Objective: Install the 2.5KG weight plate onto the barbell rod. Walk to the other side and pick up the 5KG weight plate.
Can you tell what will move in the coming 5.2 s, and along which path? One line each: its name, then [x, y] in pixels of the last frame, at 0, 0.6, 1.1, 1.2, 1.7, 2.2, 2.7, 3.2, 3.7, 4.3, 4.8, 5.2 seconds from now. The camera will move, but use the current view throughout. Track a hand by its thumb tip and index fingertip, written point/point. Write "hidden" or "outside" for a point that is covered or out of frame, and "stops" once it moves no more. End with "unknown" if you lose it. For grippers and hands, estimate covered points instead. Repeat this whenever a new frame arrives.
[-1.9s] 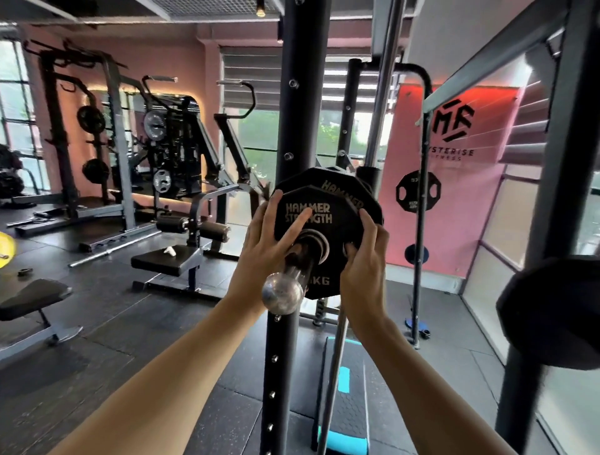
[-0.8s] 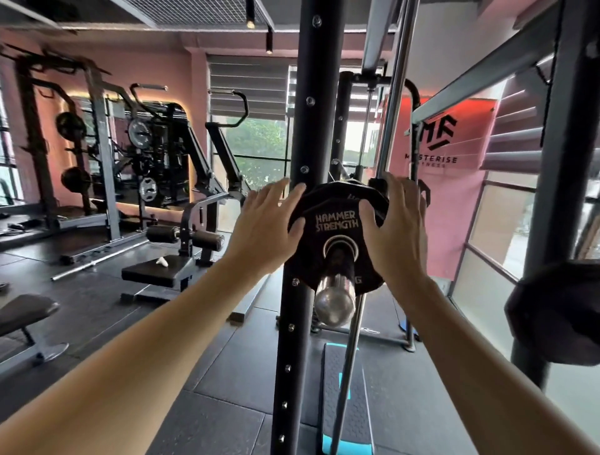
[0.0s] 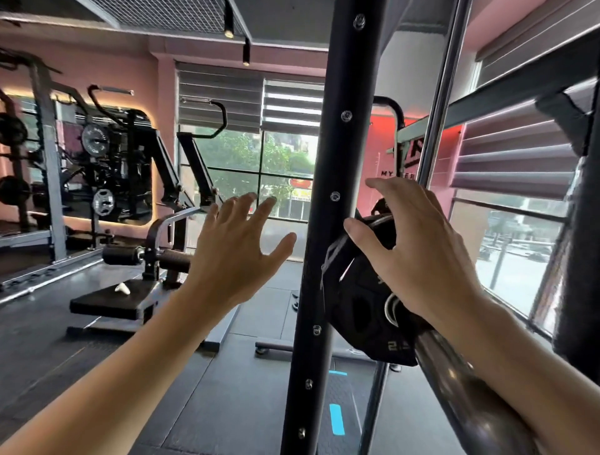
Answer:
left hand: [291, 234]/[270, 201] [275, 269]/[251, 233] [197, 269]/[183, 239] [194, 260]/[182, 233] [186, 225]/[179, 211] [211, 224]/[207, 215] [230, 210]/[228, 205] [232, 200]/[231, 196] [257, 204]/[257, 201] [284, 204]/[284, 202] [294, 205]/[296, 204] [303, 217]/[305, 218]
right hand: [353, 220]/[368, 179] [262, 293]/[286, 231] [228, 269]/[248, 243] [217, 259]/[237, 237] [204, 218]/[220, 208] [224, 224]/[237, 218] [239, 212]/[249, 208] [239, 203]/[247, 200] [263, 205]/[271, 204] [289, 206]/[297, 206] [295, 206]/[303, 208] [307, 219]/[314, 220]

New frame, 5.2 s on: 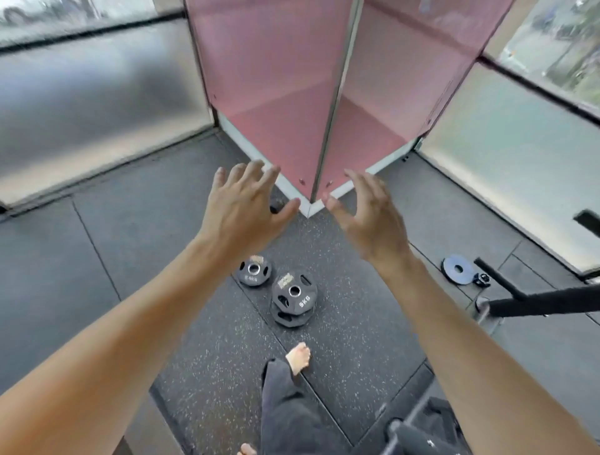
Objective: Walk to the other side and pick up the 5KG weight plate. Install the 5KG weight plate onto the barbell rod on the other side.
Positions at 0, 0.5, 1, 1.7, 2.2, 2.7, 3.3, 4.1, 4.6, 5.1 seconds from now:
black 5KG weight plate: [294, 291] [294, 291] [294, 291] [295, 292] [293, 284] [326, 197] outside outside hidden hidden
left hand: [298, 197]/[274, 165] [277, 227]/[267, 224] [280, 291]/[274, 287] [284, 305]/[272, 300] [275, 279]/[271, 268] [304, 179]/[306, 170] outside outside unknown
right hand: [327, 193]/[349, 168] [292, 216]/[303, 206] [292, 274]/[301, 265] [294, 291]/[307, 273] [297, 282]/[317, 281] [334, 191]/[366, 198] outside unknown

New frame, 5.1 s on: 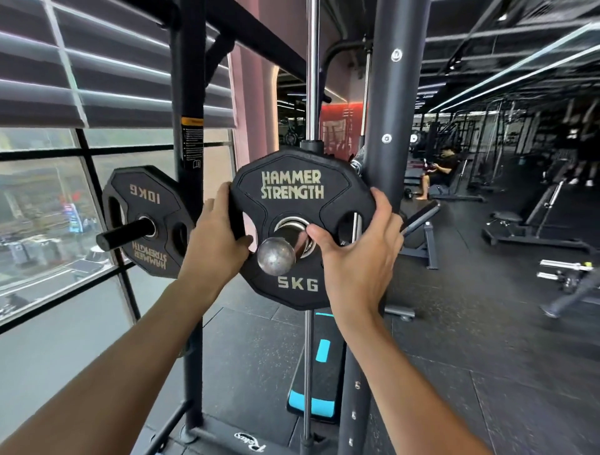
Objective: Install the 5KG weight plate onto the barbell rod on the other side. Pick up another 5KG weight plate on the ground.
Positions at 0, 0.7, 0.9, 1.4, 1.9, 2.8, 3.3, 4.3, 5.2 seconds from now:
black 5KG weight plate: [296, 235] [322, 208] [326, 205] [332, 202] [331, 208] stops
left hand: [258, 238]/[234, 172] [321, 224]/[300, 169] [319, 216]/[304, 167] [320, 216]/[303, 169] [236, 304]/[203, 273] outside outside outside outside
right hand: [305, 221]/[368, 187] [359, 228]/[344, 173] [348, 235]/[346, 174] [343, 232]/[346, 176] [262, 294]/[275, 285] outside outside outside outside

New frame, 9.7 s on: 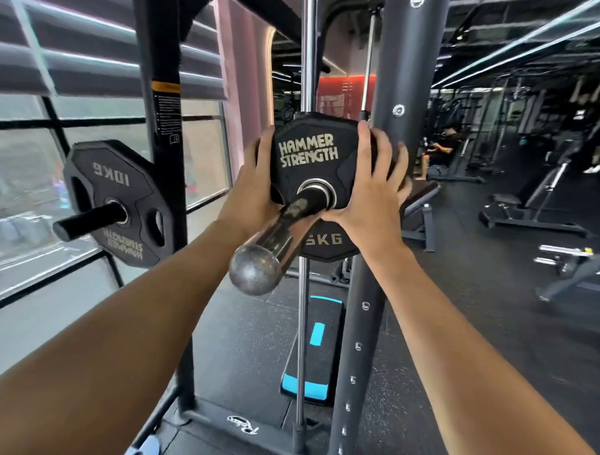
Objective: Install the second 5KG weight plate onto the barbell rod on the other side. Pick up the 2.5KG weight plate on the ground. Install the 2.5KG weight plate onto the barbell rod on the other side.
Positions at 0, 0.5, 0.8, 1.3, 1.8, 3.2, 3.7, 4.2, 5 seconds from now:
black 5KG weight plate: [317, 192] [309, 131] stops
left hand: [306, 202]/[274, 128] [229, 246]/[201, 193] [76, 335]/[36, 283] unknown
right hand: [314, 215]/[366, 127] [278, 249]/[300, 238] [101, 331]/[132, 297] unknown

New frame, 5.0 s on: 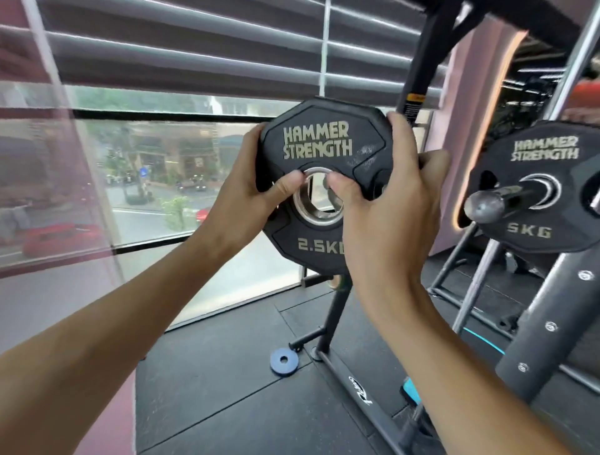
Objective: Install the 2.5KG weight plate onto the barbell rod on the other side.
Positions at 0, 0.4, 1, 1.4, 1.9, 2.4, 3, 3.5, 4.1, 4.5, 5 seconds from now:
black 5KG weight plate: [542, 190] hidden hidden hidden hidden hidden hidden hidden hidden outside outside
black 5KG weight plate: [539, 190] [539, 190] [539, 190] [539, 190] [539, 190] [539, 190] [505, 123] outside outside [577, 172] [577, 172]
small black 2.5KG weight plate: [321, 193] [423, 184] [474, 201] [502, 197] [524, 190] [529, 188] [524, 184] [548, 188] stops
left hand: [297, 174]/[282, 131] [407, 167]/[397, 131] [464, 180]/[479, 143] [490, 179]/[502, 138] [507, 180]/[513, 141] [514, 180]/[517, 144] [539, 125]/[539, 122] [581, 114]/[555, 135] [574, 119]/[562, 138] [563, 114]/[560, 120] [561, 143]/[582, 128]
right hand: [334, 172]/[396, 109] [438, 166]/[514, 114] [501, 196]/[581, 164] [547, 207]/outside [565, 201]/outside [573, 206]/outside [595, 155]/outside outside outside outside outside

